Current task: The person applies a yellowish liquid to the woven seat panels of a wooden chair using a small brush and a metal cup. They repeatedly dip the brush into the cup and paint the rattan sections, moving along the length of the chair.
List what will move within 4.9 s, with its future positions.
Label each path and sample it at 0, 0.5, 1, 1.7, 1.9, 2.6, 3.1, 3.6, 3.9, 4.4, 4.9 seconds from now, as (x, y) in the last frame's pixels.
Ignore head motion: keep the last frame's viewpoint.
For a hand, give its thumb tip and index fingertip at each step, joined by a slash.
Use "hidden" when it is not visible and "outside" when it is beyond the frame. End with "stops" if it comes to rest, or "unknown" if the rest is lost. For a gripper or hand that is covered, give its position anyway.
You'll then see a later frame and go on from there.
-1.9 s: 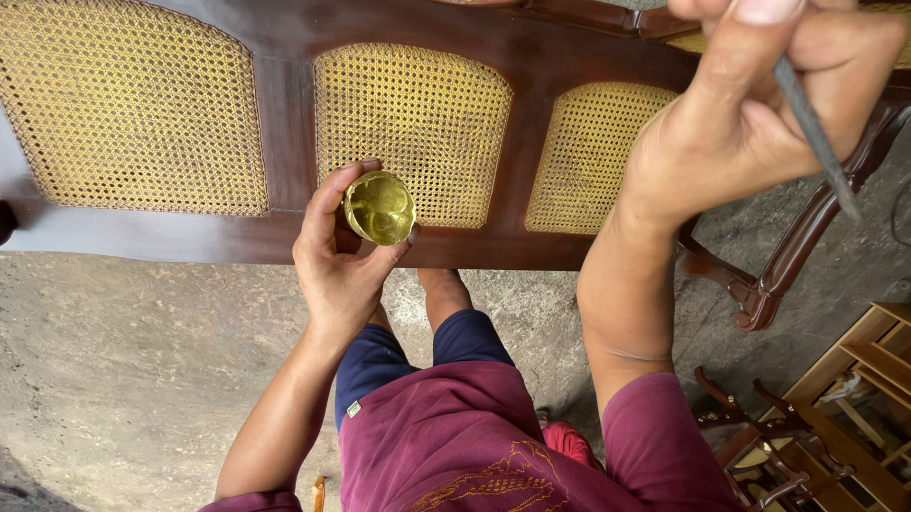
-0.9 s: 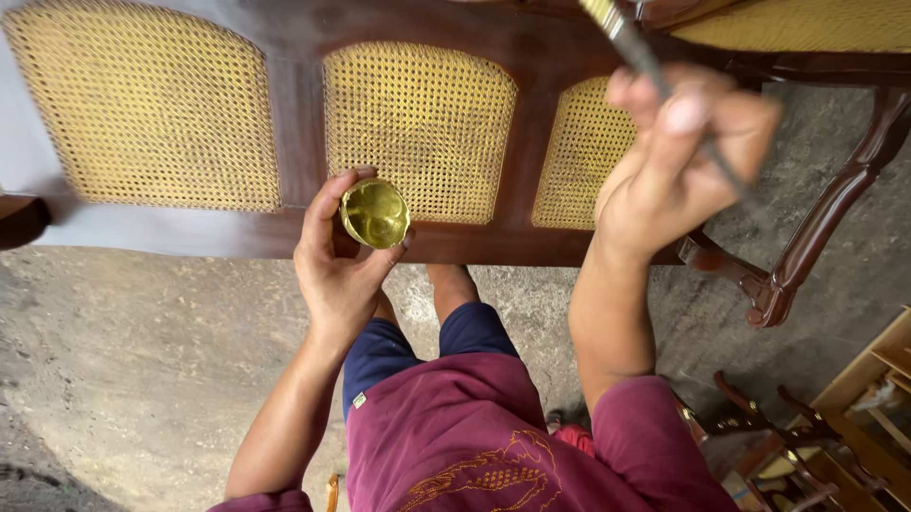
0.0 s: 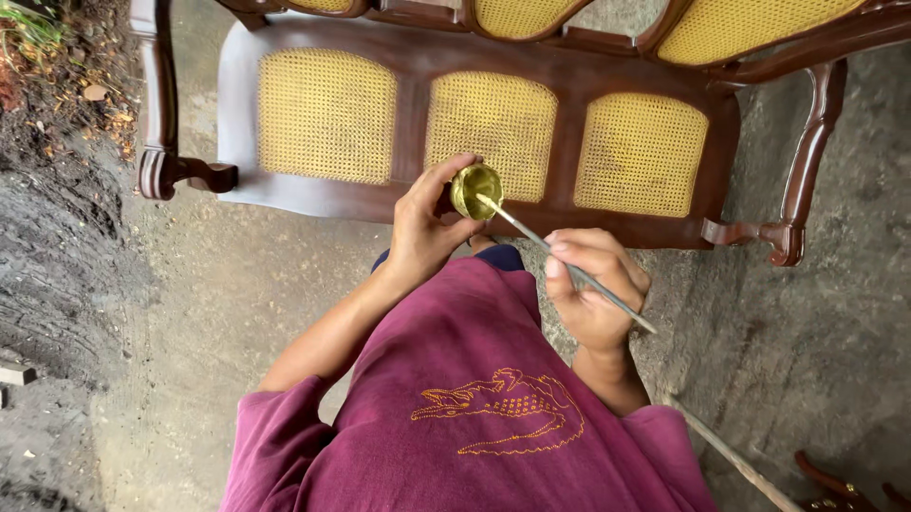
small metal cup of gold paint: (477, 192) (465, 221) (462, 223) (470, 176) (487, 148) outside (553, 19) (542, 26) stops
thin grey-handled paintbrush: (559, 259) (524, 300) (528, 276) (578, 222) (590, 188) (669, 34) outside outside outside outside outside
left hand: (482, 219)/(471, 154) (473, 248)/(461, 184) (474, 247)/(457, 185) (484, 208)/(470, 137) (498, 181)/(486, 111) (574, 33)/outside (564, 55)/outside (554, 59)/outside stops
right hand: (550, 254)/(564, 244) (506, 285)/(523, 283) (525, 271)/(535, 272) (598, 221)/(596, 220) (601, 182)/(597, 182) (683, 35)/(682, 32) outside outside outside outside outside

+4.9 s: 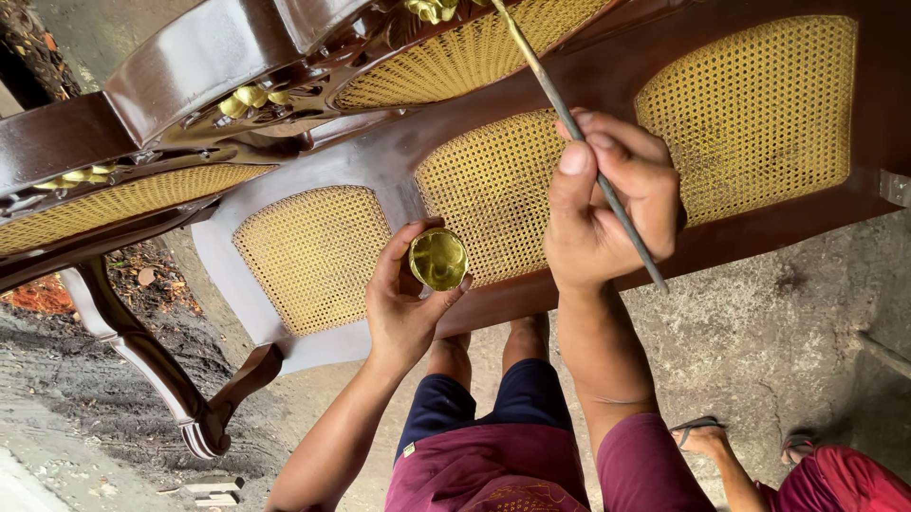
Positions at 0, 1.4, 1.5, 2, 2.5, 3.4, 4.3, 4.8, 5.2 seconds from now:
small metal cup of gold paint: (437, 259) (436, 260) (437, 260) (436, 261) (439, 247) (467, 224) (435, 226) stops
thin grey-handled paintbrush: (574, 128) (619, 86) (619, 79) (596, 90) (595, 167) (549, 301) (577, 152) (568, 100) (571, 100)
left hand: (465, 284)/(423, 223) (466, 285)/(423, 224) (465, 284)/(423, 224) (465, 286)/(422, 224) (470, 272)/(426, 212) (491, 245)/(450, 189) (470, 249)/(413, 188) stops
right hand: (577, 145)/(598, 143) (652, 95)/(639, 111) (650, 92)/(636, 109) (631, 98)/(627, 98) (606, 176)/(618, 162) (523, 284)/(543, 280) (596, 165)/(606, 156) (578, 102)/(589, 95) (581, 112)/(592, 102)

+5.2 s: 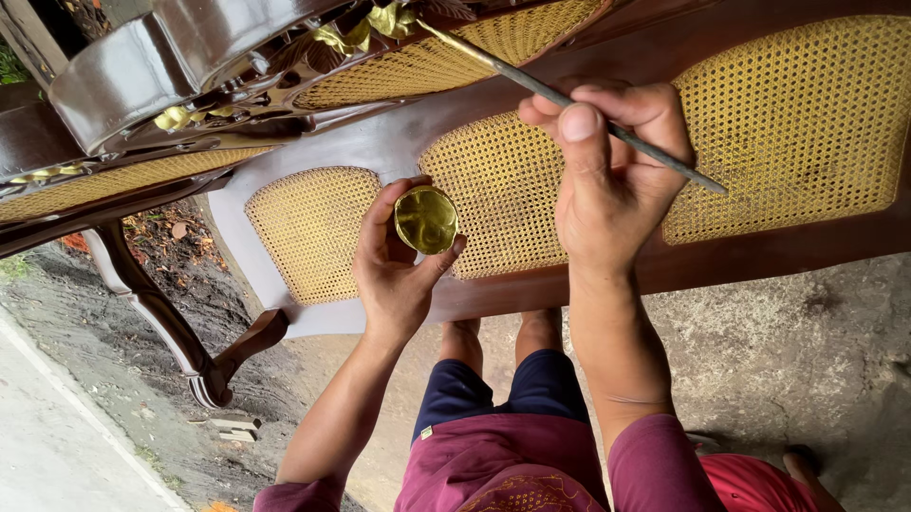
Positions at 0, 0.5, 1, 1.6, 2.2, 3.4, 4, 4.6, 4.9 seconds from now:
small metal cup of gold paint: (426, 219) (427, 220) (424, 224) (422, 227) (427, 229) (414, 242) (450, 211) (465, 215) (466, 215)
thin grey-handled paintbrush: (562, 101) (556, 103) (562, 87) (587, 90) (594, 95) (614, 109) (592, 281) (527, 300) (532, 296)
left hand: (461, 244)/(407, 182) (461, 245)/(409, 183) (459, 249)/(408, 187) (456, 249)/(403, 188) (463, 257)/(411, 191) (451, 267)/(405, 204) (475, 236)/(429, 172) (485, 239)/(447, 179) (487, 240)/(448, 179)
right hand: (572, 115)/(586, 103) (577, 133)/(594, 114) (580, 116)/(597, 97) (617, 111)/(625, 95) (621, 109)/(616, 110) (629, 123)/(613, 136) (588, 293)/(613, 278) (507, 281)/(524, 275) (513, 280)/(530, 273)

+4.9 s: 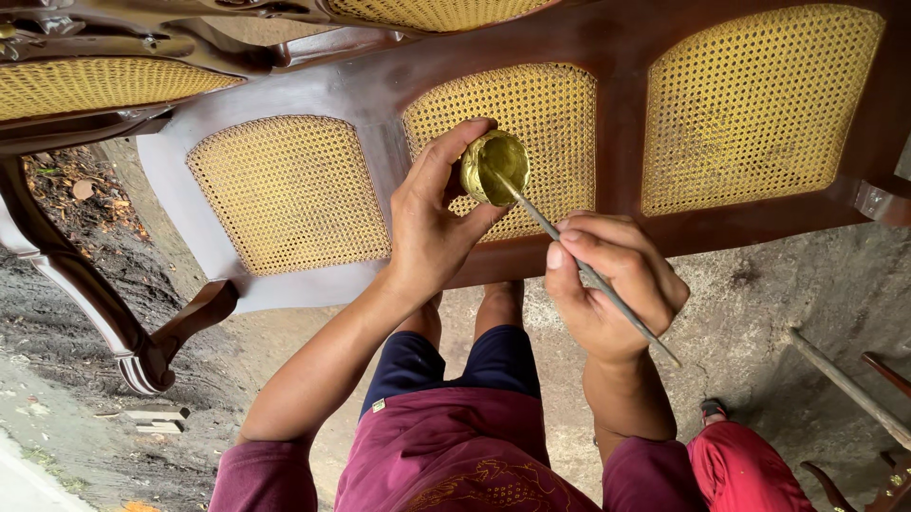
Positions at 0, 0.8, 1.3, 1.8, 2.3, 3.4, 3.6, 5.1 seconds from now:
small metal cup of gold paint: (495, 168) (471, 167) (449, 171) (449, 170) (449, 169) (456, 165) stops
thin grey-handled paintbrush: (576, 257) (692, 158) (728, 17) (703, 10) (694, 30) (689, 8) outside (670, 3)
left hand: (511, 199)/(484, 122) (494, 197)/(455, 120) (477, 200)/(435, 126) (478, 198)/(437, 125) (478, 197)/(436, 121) (484, 194)/(444, 119) stops
right hand: (556, 239)/(577, 232) (712, 173)/(725, 162) (715, 29)/(756, 7) (696, 27)/(740, 4) (683, 51)/(728, 29) (755, 30)/(733, 51) (744, 20)/(715, 45) (703, 38)/(712, 30)

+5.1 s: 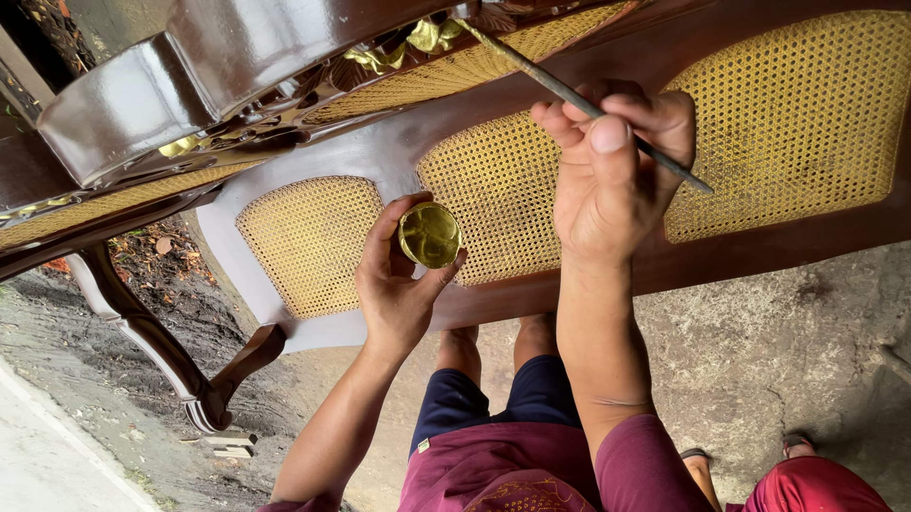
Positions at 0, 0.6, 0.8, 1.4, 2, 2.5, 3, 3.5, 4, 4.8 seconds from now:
small metal cup of gold paint: (430, 235) (428, 232) (429, 232) (429, 232) (451, 220) (453, 231) (443, 227) stops
thin grey-handled paintbrush: (574, 98) (593, 111) (583, 104) (579, 99) (547, 309) (537, 314) (591, 244) (585, 142) (568, 137) (565, 136)
left hand: (461, 259)/(414, 198) (461, 257)/(413, 196) (463, 258)/(412, 197) (461, 258)/(413, 196) (474, 240)/(432, 185) (477, 250)/(435, 196) (472, 252)/(426, 191) stops
right hand: (607, 126)/(618, 114) (625, 140)/(634, 130) (610, 132)/(619, 118) (605, 125)/(611, 118) (530, 301)/(555, 295) (510, 292)/(528, 291) (607, 244)/(607, 239) (581, 171)/(609, 154) (563, 152)/(587, 146) (563, 159)/(587, 148)

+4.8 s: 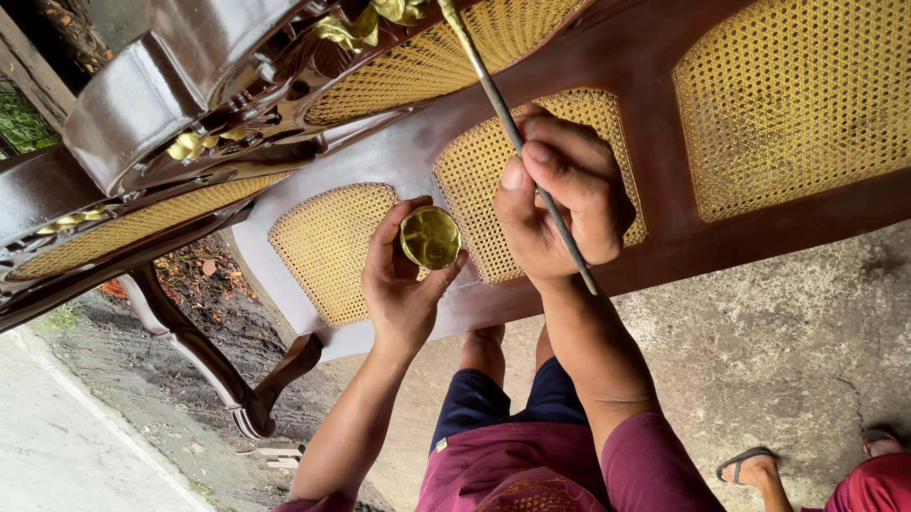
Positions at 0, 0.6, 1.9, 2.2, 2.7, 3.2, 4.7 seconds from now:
thin grey-handled paintbrush: (514, 137) (523, 140) (522, 140) (513, 133) (522, 135) (525, 133) (491, 97)
right hand: (517, 161)/(537, 147) (518, 168)/(542, 152) (516, 162)/(542, 152) (513, 157)/(539, 147) (518, 165)/(545, 150) (547, 178)/(567, 156) (543, 116)/(525, 124)

